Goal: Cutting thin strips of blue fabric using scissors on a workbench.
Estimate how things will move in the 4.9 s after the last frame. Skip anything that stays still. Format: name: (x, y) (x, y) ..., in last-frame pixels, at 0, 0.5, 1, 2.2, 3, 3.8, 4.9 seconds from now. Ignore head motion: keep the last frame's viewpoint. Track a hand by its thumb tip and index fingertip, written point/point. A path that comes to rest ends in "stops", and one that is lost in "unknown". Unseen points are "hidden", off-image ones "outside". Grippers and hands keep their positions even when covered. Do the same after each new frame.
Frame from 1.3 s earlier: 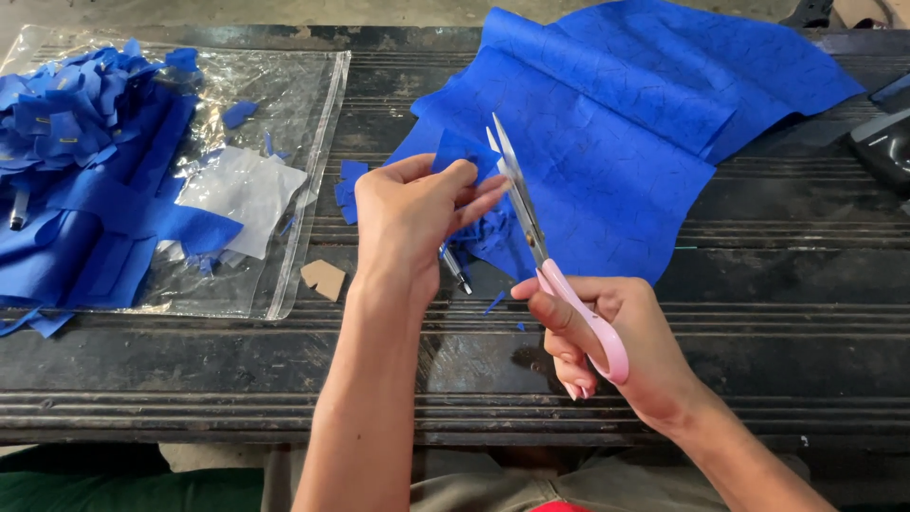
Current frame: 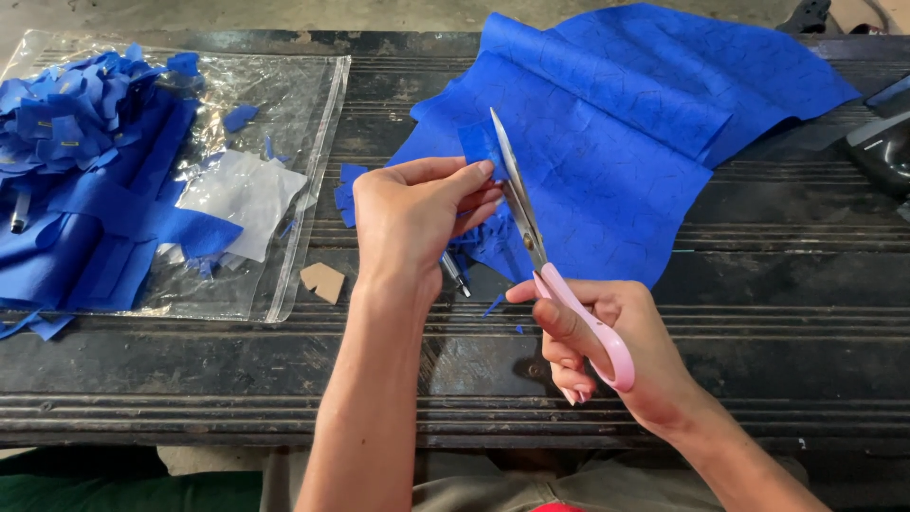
left hand: (494, 163)/(484, 168) (490, 162)/(481, 167) (493, 162)/(482, 165) (492, 162)/(482, 172) (470, 149)/(457, 152) (490, 162)/(488, 167) (487, 162)/(493, 173)
right hand: (534, 302)/(506, 303) (533, 305)/(505, 305) (536, 294)/(509, 309) (526, 309)/(516, 320) (522, 318)/(513, 315) (544, 309)/(516, 305) (545, 309)/(529, 316)

